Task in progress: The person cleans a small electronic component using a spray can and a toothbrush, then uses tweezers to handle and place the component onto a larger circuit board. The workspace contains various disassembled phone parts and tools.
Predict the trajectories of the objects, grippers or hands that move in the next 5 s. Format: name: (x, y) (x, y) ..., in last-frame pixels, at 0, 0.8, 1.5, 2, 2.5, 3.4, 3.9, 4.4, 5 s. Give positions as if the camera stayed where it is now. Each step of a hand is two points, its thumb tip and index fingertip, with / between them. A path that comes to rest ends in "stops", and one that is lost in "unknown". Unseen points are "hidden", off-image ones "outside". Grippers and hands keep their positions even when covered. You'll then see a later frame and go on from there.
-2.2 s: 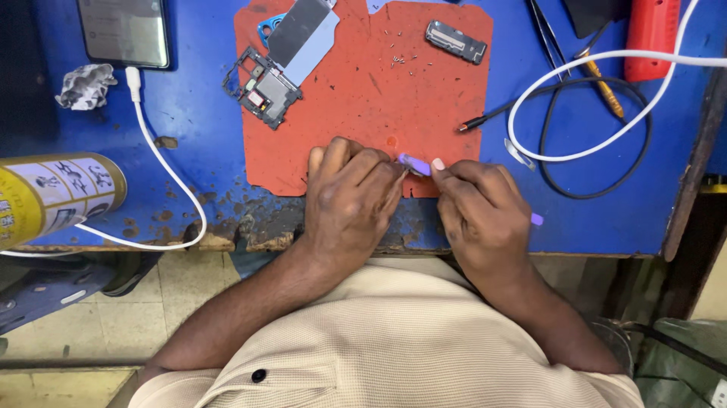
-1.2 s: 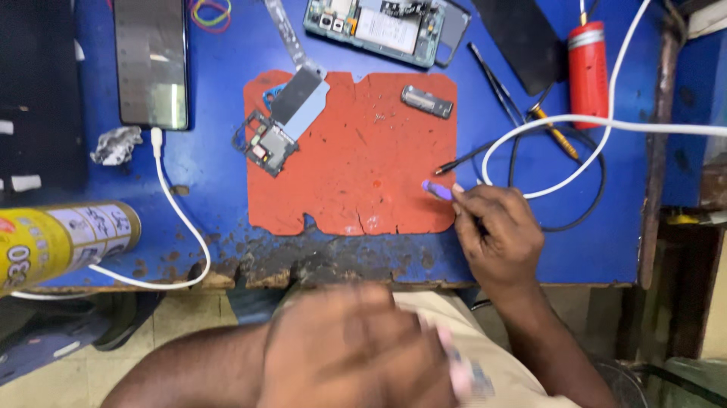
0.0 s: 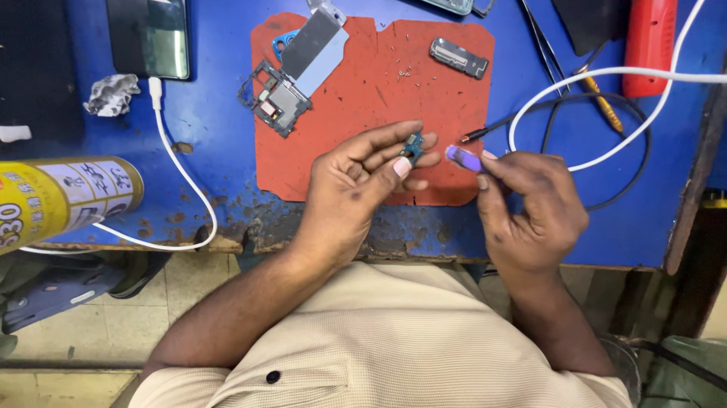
purple toothbrush: (468, 160) (421, 176) (420, 176) (429, 169) (436, 157) (484, 172) (424, 175) (417, 173) (476, 178)
small blue circuit board: (412, 148) (408, 156) (403, 156) (405, 153) (407, 153) (424, 169) (429, 162) (425, 159) (418, 164)
left hand: (404, 162)/(414, 124) (398, 174)/(406, 132) (395, 170)/(397, 126) (396, 169)/(399, 126) (396, 167)/(398, 126) (391, 170)/(410, 149) (380, 195)/(417, 128) stops
right hand: (482, 169)/(490, 164) (441, 180)/(451, 187) (439, 188)/(447, 193) (443, 188)/(447, 180) (455, 175)/(462, 178) (501, 177)/(509, 172) (447, 187)/(449, 173) (441, 186)/(441, 173) (497, 187)/(505, 184)

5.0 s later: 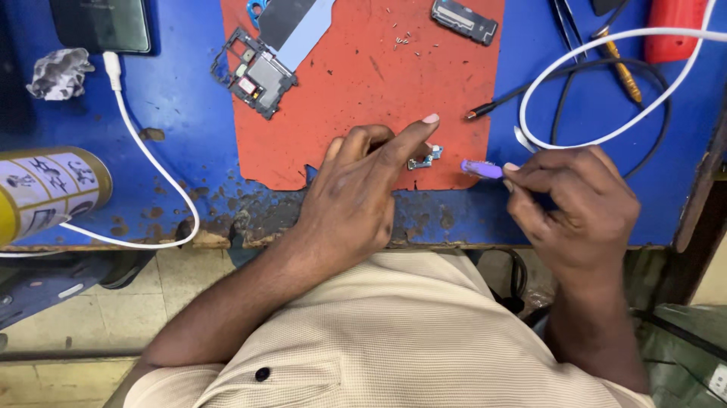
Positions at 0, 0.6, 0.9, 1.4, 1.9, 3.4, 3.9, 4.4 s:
purple toothbrush: (488, 170) (514, 170) (471, 171) (437, 178) (441, 183) (432, 171) (432, 168) (445, 186)
small blue circuit board: (425, 158) (416, 183) (415, 171) (408, 163) (407, 165) (409, 165) (409, 168) (419, 176)
left hand: (378, 188)/(424, 118) (405, 184)/(450, 133) (410, 192)/(426, 132) (399, 181)/(420, 116) (396, 182)/(416, 117) (396, 183)/(416, 115) (395, 188)/(417, 116) (399, 190)/(422, 121)
right hand: (512, 180)/(522, 178) (530, 177)/(546, 174) (494, 182)/(497, 171) (452, 199)/(453, 182) (455, 208)/(452, 188) (446, 194)/(449, 182) (446, 190)/(450, 182) (486, 184)/(478, 170)

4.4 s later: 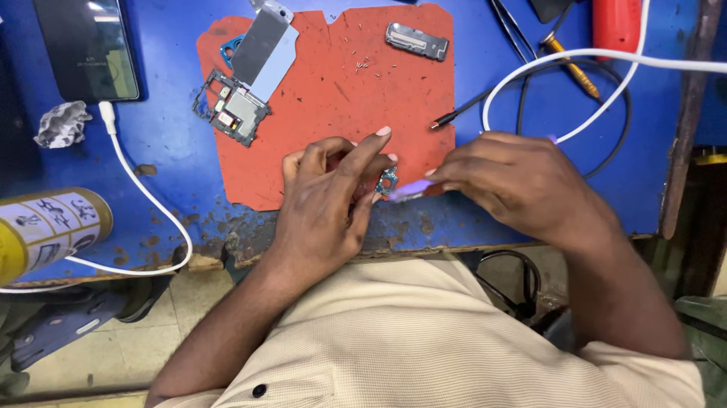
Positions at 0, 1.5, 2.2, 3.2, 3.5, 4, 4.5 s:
purple toothbrush: (416, 188) (397, 187) (401, 179) (400, 176) (395, 187) (463, 160) (441, 152)
small blue circuit board: (387, 181) (383, 179) (383, 177) (383, 175) (385, 176) (385, 185) (375, 165)
left hand: (374, 197)/(381, 130) (370, 194)/(383, 128) (368, 194)/(385, 129) (367, 189)/(386, 129) (368, 193)/(389, 132) (389, 196)/(393, 158) (373, 160)/(367, 127)
right hand: (454, 183)/(443, 170) (433, 163)/(425, 161) (427, 160)/(429, 159) (412, 163)/(420, 166) (413, 169)/(424, 169) (498, 150)/(495, 158) (479, 142)/(472, 149)

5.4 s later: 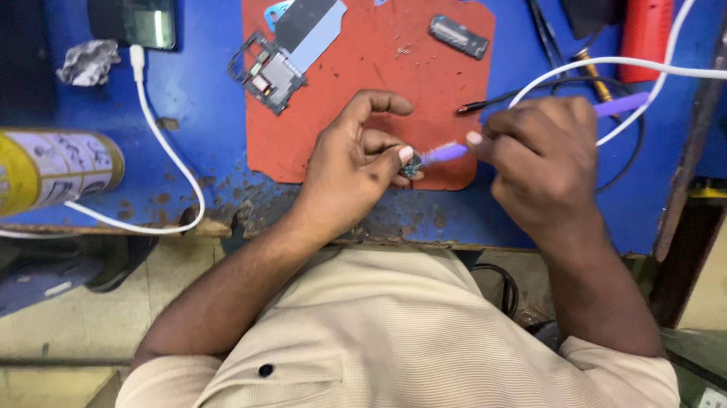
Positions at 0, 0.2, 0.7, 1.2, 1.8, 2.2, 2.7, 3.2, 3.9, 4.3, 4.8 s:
purple toothbrush: (450, 152) (446, 153) (454, 137) (420, 153) (425, 159) (420, 152) (425, 158) (410, 147) (459, 124) (482, 133) (475, 143)
small blue circuit board: (411, 165) (410, 167) (406, 152) (392, 148) (393, 148) (395, 148) (392, 147) (391, 149) (397, 152) (396, 143) (396, 140)
left hand: (403, 151)/(406, 106) (403, 153)/(407, 105) (404, 154)/(399, 92) (403, 157)/(388, 92) (404, 156)/(380, 88) (403, 155)/(378, 85) (403, 155)/(373, 81) (403, 158)/(377, 83) (400, 158)/(362, 69) (399, 152)/(360, 65) (396, 156)/(369, 71)
right hand: (470, 146)/(474, 156) (469, 145)/(466, 155) (485, 148)/(483, 142) (442, 183)/(438, 162) (438, 182)/(439, 169) (438, 181)/(434, 163) (439, 181)/(435, 163) (437, 183)/(433, 164) (466, 151)/(473, 144) (492, 159)/(501, 153) (484, 159)/(495, 150)

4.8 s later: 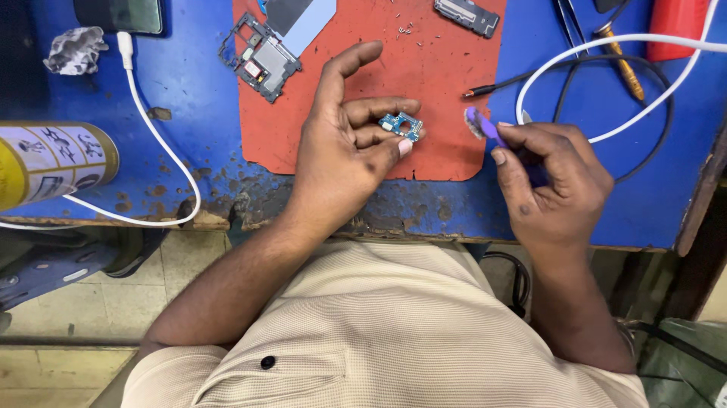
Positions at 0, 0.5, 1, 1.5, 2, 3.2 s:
purple toothbrush: (487, 128) (430, 134) (484, 124) (487, 138) (472, 138) (461, 144)
small blue circuit board: (401, 126) (403, 136) (404, 132) (415, 153) (404, 156) (367, 162)
left hand: (402, 143)/(372, 50) (400, 147)/(386, 62) (405, 149)/(418, 109) (405, 160)/(415, 141) (393, 162)/(406, 142) (351, 163)/(357, 148)
right hand: (497, 146)/(509, 136) (463, 142)/(466, 138) (502, 133)/(516, 134) (502, 146)/(516, 148) (492, 144)/(501, 148) (458, 166)/(461, 160)

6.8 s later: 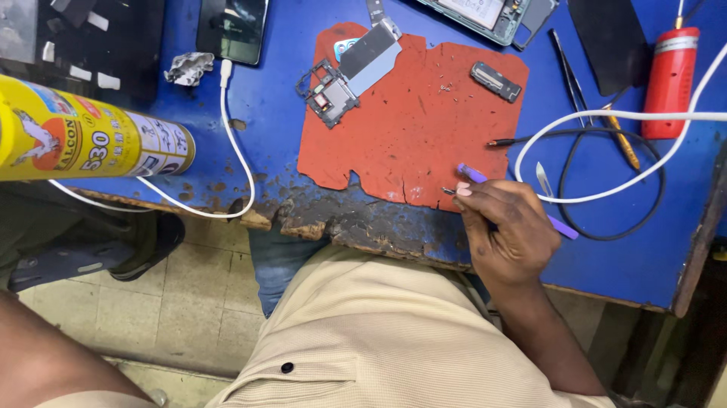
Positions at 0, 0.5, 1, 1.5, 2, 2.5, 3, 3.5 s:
small blue circuit board: (450, 192) (454, 194) (459, 250) (464, 207) (426, 192) (438, 202) (434, 203) (427, 204)
silver tweezers: hidden hidden hidden (505, 182) (520, 222) (544, 221) (530, 252) (504, 265)
right hand: (456, 192)/(467, 191) (459, 197)/(470, 195) (473, 247)/(470, 234) (473, 208)/(482, 198) (530, 218)/(524, 187) (510, 238)/(503, 215) (484, 235)/(495, 224) (446, 234)/(476, 230)

